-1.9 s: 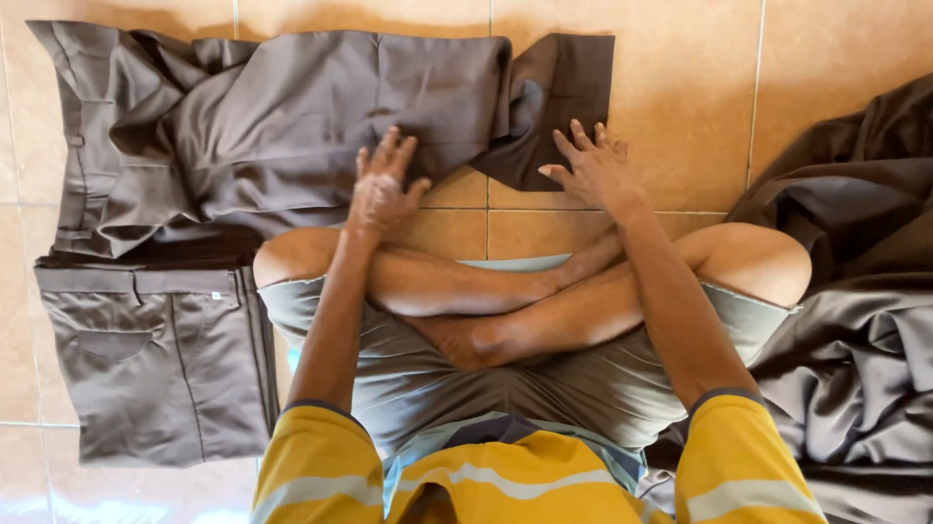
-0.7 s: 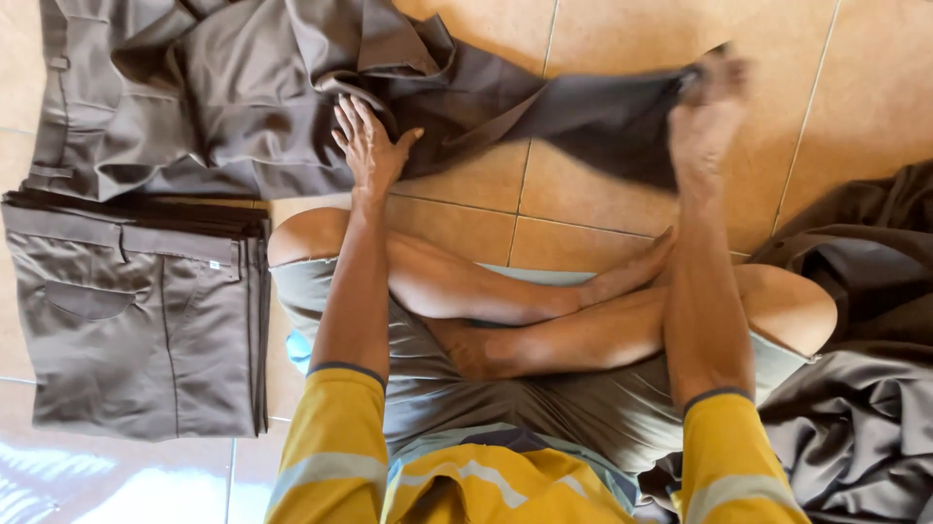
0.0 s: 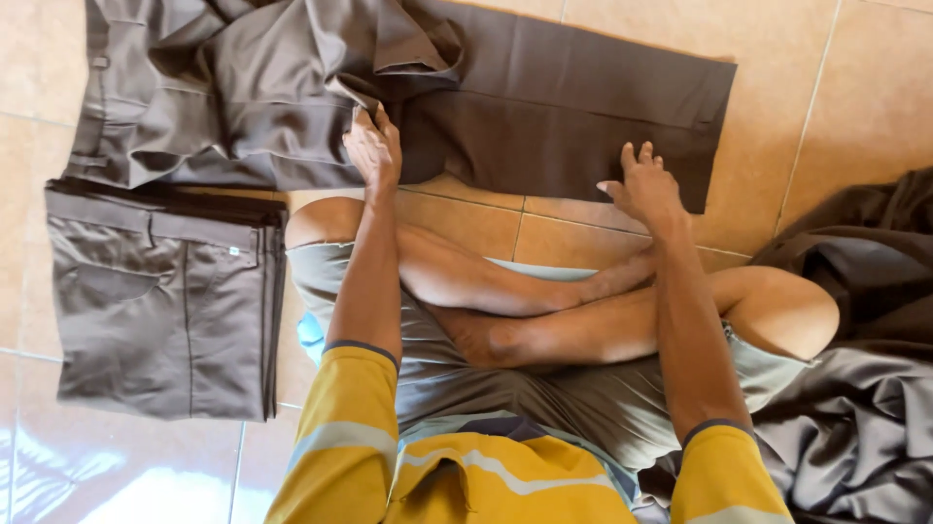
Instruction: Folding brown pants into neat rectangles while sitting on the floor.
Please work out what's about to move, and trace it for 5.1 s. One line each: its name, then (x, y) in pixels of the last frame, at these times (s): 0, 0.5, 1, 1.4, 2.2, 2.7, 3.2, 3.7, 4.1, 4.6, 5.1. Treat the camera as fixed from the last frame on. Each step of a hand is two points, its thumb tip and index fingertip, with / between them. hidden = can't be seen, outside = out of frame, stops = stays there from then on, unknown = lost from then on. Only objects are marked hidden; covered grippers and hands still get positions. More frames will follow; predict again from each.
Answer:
brown pants: (364, 95) (389, 121) (409, 116) (420, 108) (408, 130) (415, 118) (398, 116) (377, 110) (404, 96) (406, 106) (387, 106)
left hand: (379, 108)/(375, 114) (497, 214)/(499, 208) (510, 206)/(519, 200) (493, 169)/(492, 159) (333, 80)/(341, 61) (295, 65)/(303, 47) (353, 174)/(360, 161) (347, 184)/(353, 172) (389, 172)/(395, 168) (415, 174)/(416, 167) (464, 177)/(466, 178)
right hand: (610, 188)/(629, 150) (598, 138)/(578, 159) (531, 169)/(526, 155) (516, 189)/(533, 140) (683, 118)/(685, 81) (769, 150)/(778, 103) (705, 175)/(701, 187) (689, 199)/(680, 178) (716, 166)/(729, 174) (719, 156)/(730, 167) (704, 153)/(713, 159)

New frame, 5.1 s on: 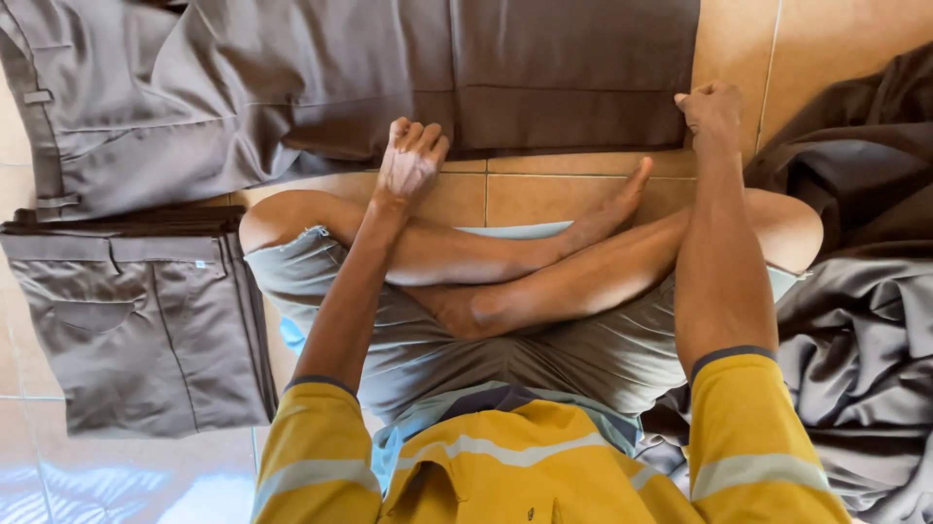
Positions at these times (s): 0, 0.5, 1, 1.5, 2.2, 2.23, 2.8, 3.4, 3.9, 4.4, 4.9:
brown pants: (350, 80) (376, 82) (367, 79) (299, 88) (450, 77) (461, 69) (475, 101) (484, 96) (469, 101) (466, 90) (474, 84)
left hand: (436, 145)/(438, 147) (457, 164)/(468, 151) (468, 179)/(466, 178) (477, 183)/(471, 183) (454, 155)/(445, 149) (443, 152)/(431, 138) (415, 41)/(420, 24) (443, 23)/outside (291, 72)/(267, 65) outside outside
right hand: (683, 102)/(692, 106) (700, 112)/(710, 115) (723, 97)/(727, 103) outside/(536, 2) (694, 100)/(722, 89) (707, 111)/(739, 98) (510, 175)/(547, 120) (512, 180)/(550, 128) (503, 184)/(542, 134) (507, 183)/(545, 130) (509, 179)/(548, 126)

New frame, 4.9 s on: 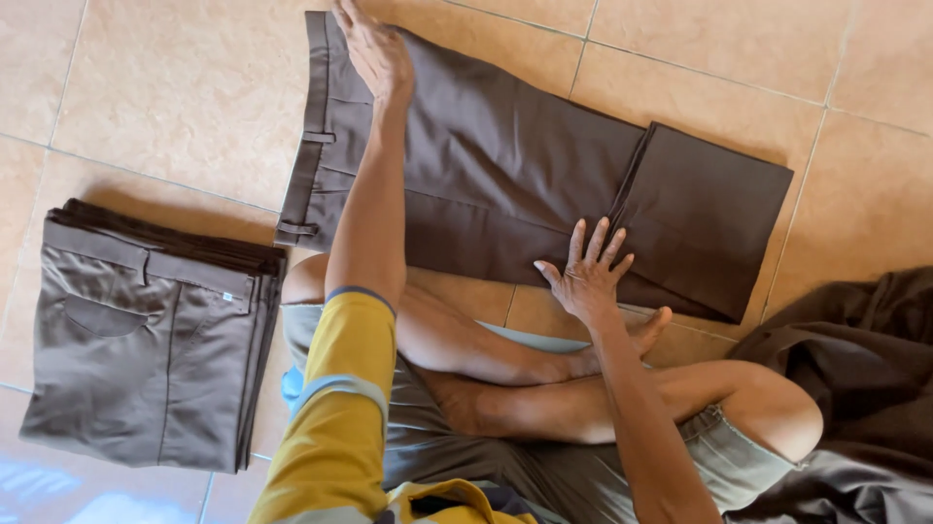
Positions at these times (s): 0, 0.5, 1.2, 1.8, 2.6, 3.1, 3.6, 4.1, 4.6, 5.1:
brown pants: (518, 178) (510, 179) (512, 184) (511, 200) (478, 192) (491, 180) (490, 187) (511, 200) (575, 244) (505, 182)
left hand: (377, 39)/outside (496, 178)/(462, 139) (511, 232)/(493, 194) (584, 225)/(556, 210) (498, 247)/(491, 244) (501, 240)/(495, 238) (495, 240)/(487, 235) (517, 266)/(514, 264) (569, 318)/(573, 309) (549, 296)/(543, 285)
right hand: (538, 267)/(582, 224) (535, 261)/(577, 218) (580, 257)/(604, 234) (720, 259)/(727, 252) (678, 247)/(679, 250) (685, 247)/(698, 251) (687, 243)/(701, 247) (734, 268)/(741, 263) (796, 292)/(805, 286) (581, 262)/(584, 255)

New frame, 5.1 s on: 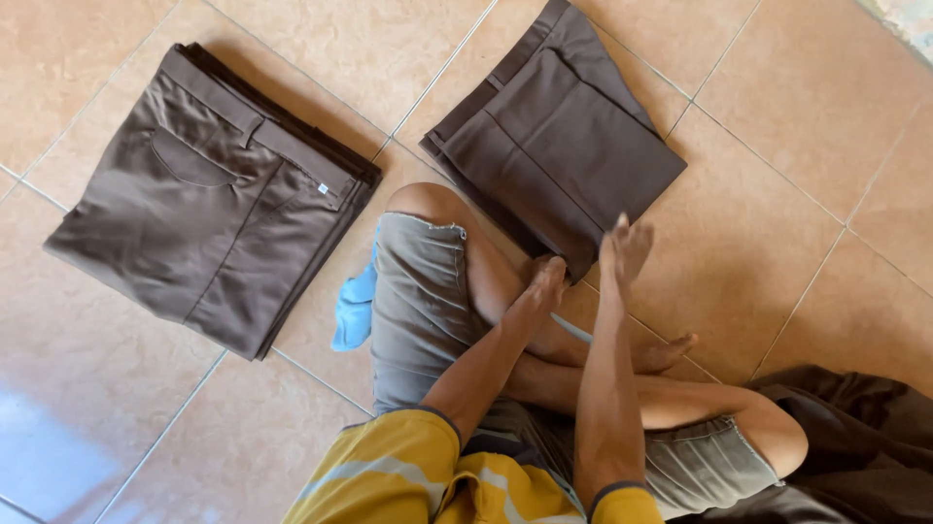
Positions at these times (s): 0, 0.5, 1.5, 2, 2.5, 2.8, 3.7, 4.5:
brown pants: (554, 146) (588, 170) (610, 154) (611, 145) (623, 143) (629, 141) (627, 148) (659, 144)
left hand: (565, 260)/(558, 254) (548, 211)/(547, 209) (523, 154)/(483, 148) (556, 100)/(555, 71) unknown
right hand: (621, 215)/(622, 214) (666, 243)/(672, 260) (641, 201)/(674, 186) (641, 219)/(668, 211) (682, 243)/(678, 228) (712, 227)/(680, 242) (619, 221)/(613, 237) (664, 235)/(696, 219)

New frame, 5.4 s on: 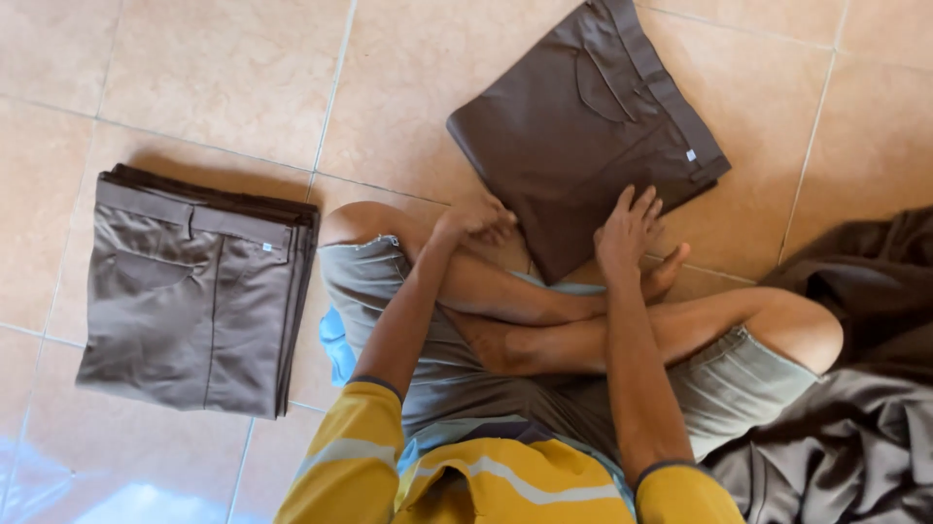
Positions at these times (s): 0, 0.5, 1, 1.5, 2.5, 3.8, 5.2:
brown pants: (586, 138) (594, 133) (549, 157) (558, 150) (564, 157) (566, 147) (576, 172)
left hand: (507, 216)/(503, 220) (459, 120)/(453, 115) (502, 173)/(466, 134) (522, 173)/(495, 130) (517, 186)/(489, 142) (518, 186)/(472, 137) (480, 184)/(465, 162)
right hand: (613, 224)/(633, 191) (596, 245)/(616, 212) (632, 203)/(651, 187) (653, 231)/(664, 239) (605, 199)/(634, 169) (631, 213)/(647, 226) (669, 185)/(681, 193)

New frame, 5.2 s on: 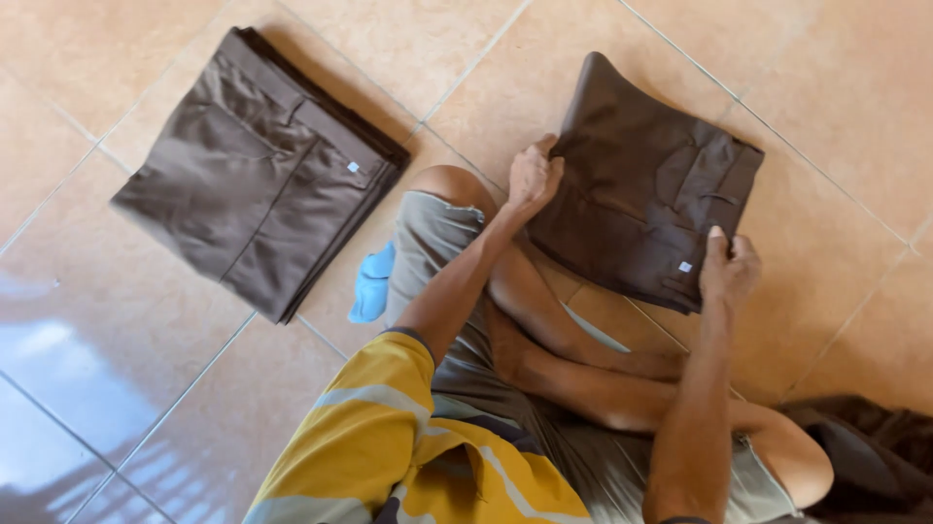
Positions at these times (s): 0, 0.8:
brown pants: (644, 186) (282, 205)
left hand: (557, 161)/(551, 137) (157, 271)/(155, 270)
right hand: (717, 231)/(722, 243) (405, 155)/(428, 169)

